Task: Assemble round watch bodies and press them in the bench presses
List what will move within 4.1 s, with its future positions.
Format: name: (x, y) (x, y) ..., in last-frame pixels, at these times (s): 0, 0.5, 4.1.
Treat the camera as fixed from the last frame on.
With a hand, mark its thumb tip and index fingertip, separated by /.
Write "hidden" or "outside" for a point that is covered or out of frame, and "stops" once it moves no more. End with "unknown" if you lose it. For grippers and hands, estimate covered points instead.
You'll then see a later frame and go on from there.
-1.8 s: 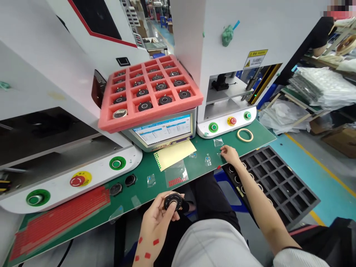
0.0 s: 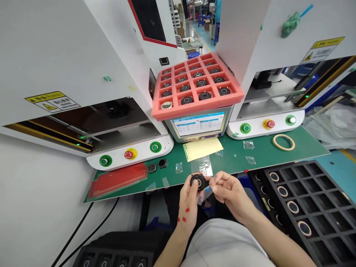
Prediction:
clear protective film with blue tab: (205, 194) (198, 185) hidden
left hand: (197, 178)/(204, 178) (187, 185)/(199, 177) outside
right hand: (212, 188)/(217, 184) (208, 184)/(214, 184) (217, 204)/(220, 204)

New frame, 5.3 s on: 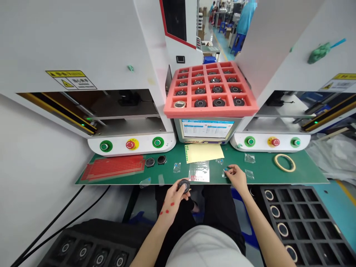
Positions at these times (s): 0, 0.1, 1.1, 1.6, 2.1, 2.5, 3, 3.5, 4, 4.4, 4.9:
round black and gold watch body: (184, 186) (191, 180) (195, 171) stops
round black and gold watch body: hidden hidden hidden hidden outside (171, 208) (191, 201) (196, 203) (179, 185) (164, 187) (163, 199)
clear protective film with blue tab: hidden hidden hidden hidden outside (171, 206) (208, 194) (219, 169) (213, 173) stops
left hand: (186, 182)/(189, 180) (194, 176)/(193, 175) outside unknown

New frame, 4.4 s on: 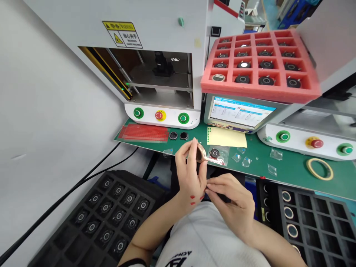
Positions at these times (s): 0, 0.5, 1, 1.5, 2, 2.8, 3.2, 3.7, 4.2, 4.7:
round black and gold watch body: (199, 153) (199, 162) (219, 184) (224, 189) (222, 188) (212, 174) (213, 176) (222, 182) (233, 191) (230, 203)
left hand: (204, 161)/(197, 139) (206, 171)/(192, 156) (217, 196)/(217, 169) (223, 205)/(221, 174) (220, 203)/(220, 173) (206, 164)/(217, 174) (215, 171)/(221, 180) (223, 187)/(233, 180) (234, 198)/(242, 186) (226, 185)/(234, 203)
right hand: (208, 191)/(206, 191) (207, 201)/(204, 205) (230, 199)/(234, 201) (229, 200)/(234, 203) (226, 197)/(231, 203) (252, 178)/(252, 185) (237, 181)/(238, 181) (227, 184)/(220, 170) (234, 189)/(228, 185) (221, 222)/(242, 194)

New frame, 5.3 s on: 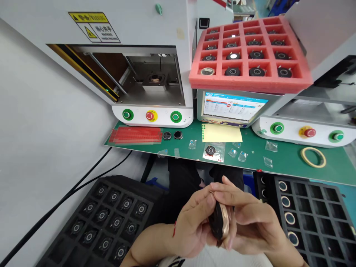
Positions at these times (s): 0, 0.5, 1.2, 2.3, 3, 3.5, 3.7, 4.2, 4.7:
round black and gold watch body: (221, 221) (222, 220) (224, 210) (211, 138) (203, 140) stops
left hand: (215, 194)/(224, 226) (215, 198)/(230, 214) (219, 187)/(230, 202) (215, 137)/(213, 136) (219, 143)/(220, 148) (202, 141)/(203, 147) (189, 148)/(191, 154) (185, 155)/(186, 161) (194, 156)/(195, 161)
right hand: (214, 247)/(237, 219) (221, 252)/(237, 218) (224, 237)/(240, 203) (219, 166)/(217, 166) (214, 172)/(213, 175) (221, 164)/(219, 169) (220, 149)/(219, 149) (213, 152)/(216, 140) (208, 151)/(208, 136)

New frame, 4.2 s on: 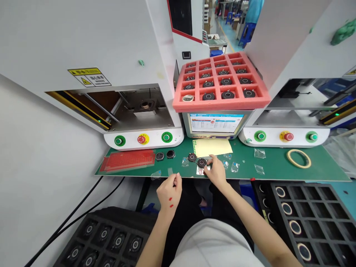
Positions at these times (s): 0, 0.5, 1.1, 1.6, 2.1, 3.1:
round black and gold watch body: (202, 163) (201, 162) (203, 203) (209, 214) (210, 217) (197, 204)
left hand: (178, 175)/(180, 181) (187, 174)/(189, 179) (204, 223)/(206, 188) (209, 229)/(203, 199) (211, 231)/(205, 200) (189, 189)/(204, 194)
right hand: (206, 167)/(208, 154) (201, 166)/(199, 152) (213, 220)/(219, 196) (215, 220)/(218, 224) (210, 226)/(218, 227) (232, 196)/(232, 194)

